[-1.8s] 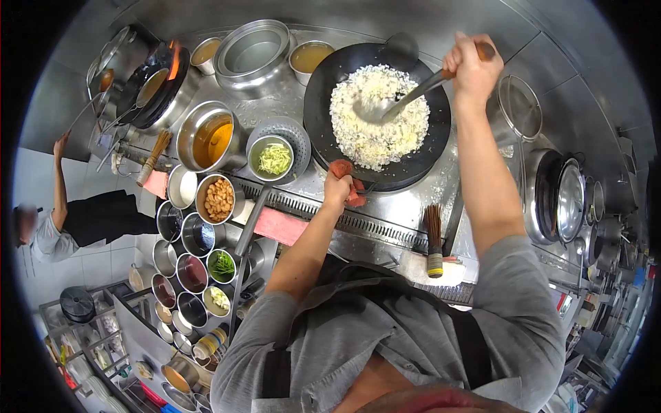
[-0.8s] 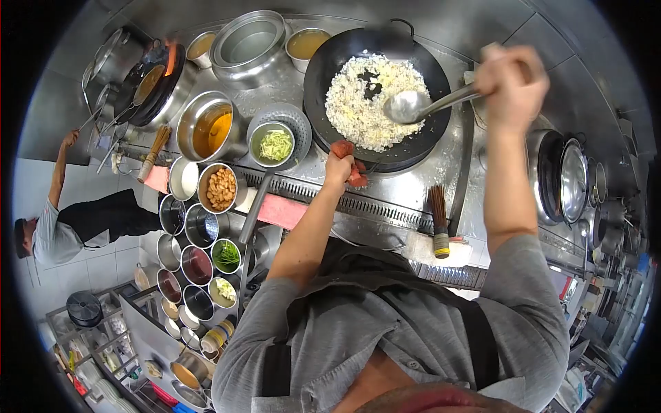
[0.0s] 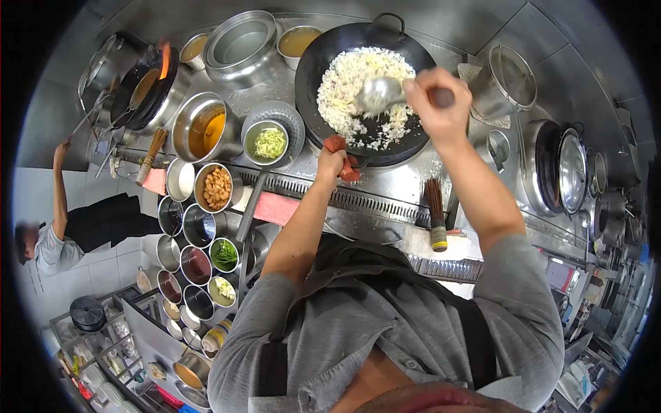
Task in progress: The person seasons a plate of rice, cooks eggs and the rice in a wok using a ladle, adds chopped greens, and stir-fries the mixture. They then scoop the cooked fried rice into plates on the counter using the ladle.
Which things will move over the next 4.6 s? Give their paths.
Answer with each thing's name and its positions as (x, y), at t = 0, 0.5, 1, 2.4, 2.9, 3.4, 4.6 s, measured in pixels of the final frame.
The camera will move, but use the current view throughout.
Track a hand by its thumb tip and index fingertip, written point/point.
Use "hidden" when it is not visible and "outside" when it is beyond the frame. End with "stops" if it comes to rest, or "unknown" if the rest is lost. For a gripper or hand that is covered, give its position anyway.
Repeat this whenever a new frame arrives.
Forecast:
black wok: (368, 91) (369, 90) (370, 91) (362, 113) (363, 92) stops
long metal ladle with wooden grip: (405, 95) (401, 59) (407, 58) (409, 115) (429, 39) (401, 40) (391, 89)
red-orange cloth: (342, 156) (342, 156) (343, 156) (340, 181) (344, 159) stops
fried rice: (365, 95) (359, 92) (362, 94) (355, 120) (337, 87) (341, 80) (356, 95)
left hand: (343, 157)/(343, 144) (343, 155)/(343, 144) (343, 156)/(342, 144) (339, 183)/(342, 166) (346, 159)/(341, 143) stops
right hand: (416, 76)/(425, 87) (459, 9)/(468, 24) (442, 18)/(447, 31) outside/(459, 14) outside/(546, 14) outside/(433, 4) (409, 49)/(418, 61)

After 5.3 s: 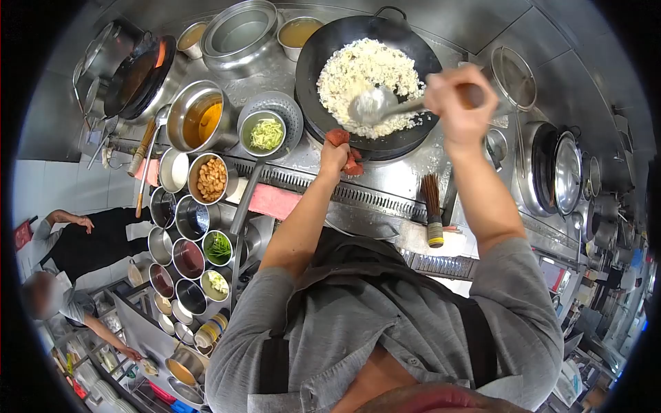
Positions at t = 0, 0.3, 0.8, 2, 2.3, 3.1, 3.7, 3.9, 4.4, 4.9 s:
black wok: (369, 85) (368, 85) (369, 85) (373, 87) (363, 114) (355, 139) (364, 109) (365, 106) (366, 80) (369, 80)
long metal ladle with wooden grip: (407, 106) (400, 97) (418, 93) (409, 64) (445, 120) (456, 106) (426, 113) (414, 76) (396, 50) (402, 52)
red-orange cloth: (346, 151) (346, 150) (345, 151) (346, 151) (351, 200) (325, 233) (334, 184) (344, 188) (346, 149) (347, 150)
fried rice: (368, 86) (364, 89) (369, 91) (371, 92) (355, 144) (377, 97) (366, 117) (369, 94) (358, 58) (365, 75)
left hand: (347, 150)/(346, 137) (347, 151)/(345, 137) (346, 149)/(346, 135) (345, 150)/(346, 138) (352, 185)/(354, 170) (330, 224)/(329, 201) (337, 184)/(337, 165) (344, 186)/(344, 165) (347, 151)/(344, 135) (346, 153)/(343, 137)
right hand: (435, 71)/(445, 78) (426, 76)/(437, 85) (446, 69)/(453, 81) outside outside (527, 7)/(542, 37) outside/(487, 17) outside/(464, 16) (431, 5)/(441, 18) outside/(455, 13)

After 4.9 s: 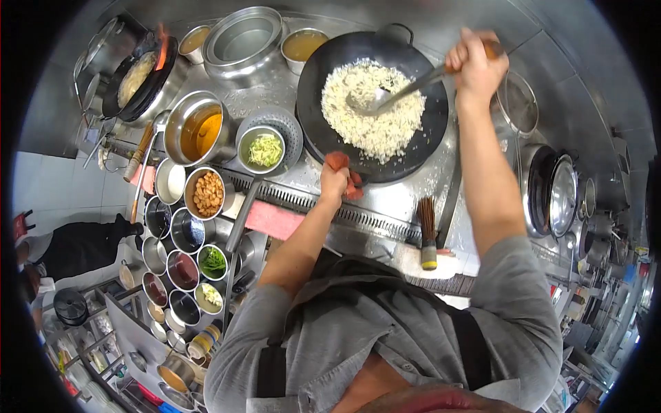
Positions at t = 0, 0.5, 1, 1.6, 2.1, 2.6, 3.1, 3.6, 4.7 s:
black wok: (373, 103) (374, 106) (372, 106) (375, 106) (375, 104) (374, 107) (379, 129) (374, 131) (360, 128)
long metal ladle with wooden grip: (413, 87) (443, 103) (412, 124) (429, 102) (421, 101) (421, 99) (417, 131) (425, 137) (470, 115)
red-orange cloth: (346, 173) (345, 174) (346, 174) (344, 173) (346, 174) (345, 174) (347, 197) (343, 205) (338, 205)
fried rice: (373, 108) (377, 125) (377, 130) (383, 119) (383, 124) (379, 122) (371, 157) (378, 141) (369, 111)
left hand: (345, 178)/(343, 160) (345, 174)/(343, 158) (344, 173)/(344, 159) (344, 174)/(342, 157) (345, 174)/(345, 159) (345, 172)/(345, 157) (348, 202)/(350, 186) (344, 208)/(345, 190) (341, 202)/(338, 185)
right hand: (468, 33)/(473, 49) (472, 60)/(476, 73) (449, 102)/(454, 115) (472, 41)/(476, 54) (464, 76)/(466, 89) (475, 47)/(476, 60) (497, 36)/(504, 53) (474, 63)/(484, 76) (587, 69)/(581, 86)

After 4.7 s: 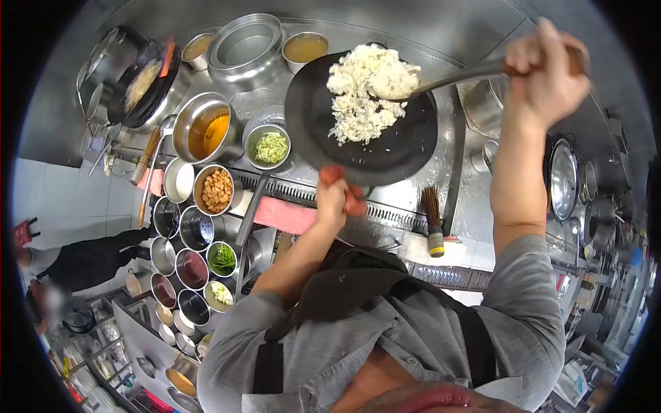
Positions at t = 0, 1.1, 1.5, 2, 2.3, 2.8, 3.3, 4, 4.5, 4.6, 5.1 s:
black wok: (362, 117) (369, 98) (373, 99) (373, 98) (373, 98) (370, 116) (363, 154) (369, 117) (371, 100) stops
long metal ladle with wooden grip: (454, 78) (392, 75) (413, 72) (433, 80) (424, 72) (454, 103) (457, 103) (410, 122) (410, 71) (403, 73) (418, 65)
red-orange cloth: (345, 190) (350, 163) (349, 163) (349, 162) (351, 164) (349, 181) (335, 245) (347, 178) (350, 165) stops
fried rice: (370, 91) (373, 103) (372, 104) (373, 106) (373, 103) (368, 116) (368, 102) (359, 121) (372, 92) (369, 94) (371, 100)
left hand: (348, 187)/(344, 172) (350, 164)/(347, 150) (349, 162)/(347, 149) (348, 163)/(347, 150) (349, 163)/(348, 150) (350, 183)/(352, 169) (339, 237)/(339, 215) (347, 180)/(350, 168) (351, 167)/(347, 152) (351, 167)/(347, 152) (347, 160)/(343, 150)
right hand: (544, 26)/(542, 41) (416, 32)/(424, 46) (449, 26)/(454, 37) (461, 49)/(466, 64) (457, 37)/(463, 51) outside/(484, 7) (551, 50)/(553, 67) (446, 39)/(456, 54) (455, 33)/(459, 47) (412, 32)/(421, 43) (455, 32)/(462, 44)

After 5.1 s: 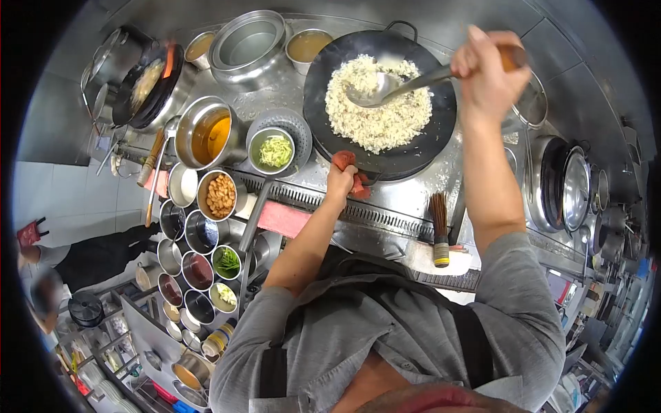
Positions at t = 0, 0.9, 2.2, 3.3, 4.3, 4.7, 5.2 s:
long metal ladle with wooden grip: (423, 81) (411, 110) (505, 132) (374, 186) (417, 189) (418, 177) (410, 171)
red-orange cloth: (352, 172) (298, 226) hidden (296, 225) stops
small steel bowl: (271, 151) (271, 151) (361, 80) outside stops
squeeze bottle with yellow label: (218, 340) (218, 340) (218, 340) (218, 340) (309, 220) (318, 233) (221, 357)
left hand: (351, 168)/(348, 157) (290, 204)/(267, 207) (346, 96)/(343, 95) (237, 350)/(224, 358) (316, 222)/(302, 185) (327, 216)/(305, 192) (235, 332)/(215, 330)
right hand: (469, 42)/(477, 55) (414, 79)/(426, 92) (559, 111)/(563, 122) (370, 165)/(388, 165) (425, 227)/(418, 218) (432, 233)/(436, 212) (432, 219)/(436, 200)

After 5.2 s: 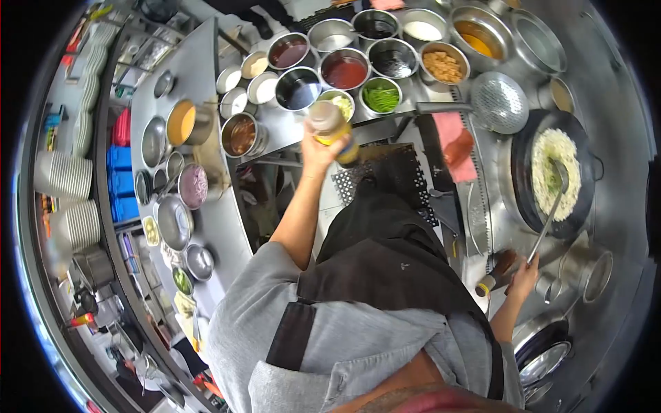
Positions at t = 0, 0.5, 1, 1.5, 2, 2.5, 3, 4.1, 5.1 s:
black wok: (558, 173) (558, 173) (558, 173) (558, 173) (558, 173) (554, 178) (537, 185) (557, 177) (560, 172)
long metal ladle with wooden grip: (548, 220) (563, 214) (568, 231) (564, 202) (560, 213) (550, 280) (558, 249) (546, 249) (577, 207)
red-orange cloth: (459, 151) (459, 151) (459, 151) (468, 167) (527, 179) (526, 201) (487, 205) (530, 181) (530, 177)
squeeze bottle with yellow label: (334, 132) (291, 123) (309, 129) (309, 129) (309, 129) (309, 129) hidden hidden hidden
fried rice: (556, 174) (558, 175) (561, 181) (558, 184) (561, 185) (563, 194) (579, 181) (559, 177) (568, 173)
left hand: (348, 137)/(324, 113) (285, 117)/(253, 118) (452, 150)/(444, 132) (474, 164)/(471, 152) (537, 169)/(530, 173) (534, 198)/(535, 190) (499, 201)/(505, 191) (530, 180)/(533, 176) (530, 179)/(535, 171)
right hand: (525, 258)/(536, 252) (536, 239)/(546, 236) (541, 274)/(552, 266) (546, 244)/(555, 235) (542, 251)/(553, 242) (517, 335)/(533, 325) (525, 300)/(541, 290) (522, 300)/(536, 288) (561, 241)/(563, 235)

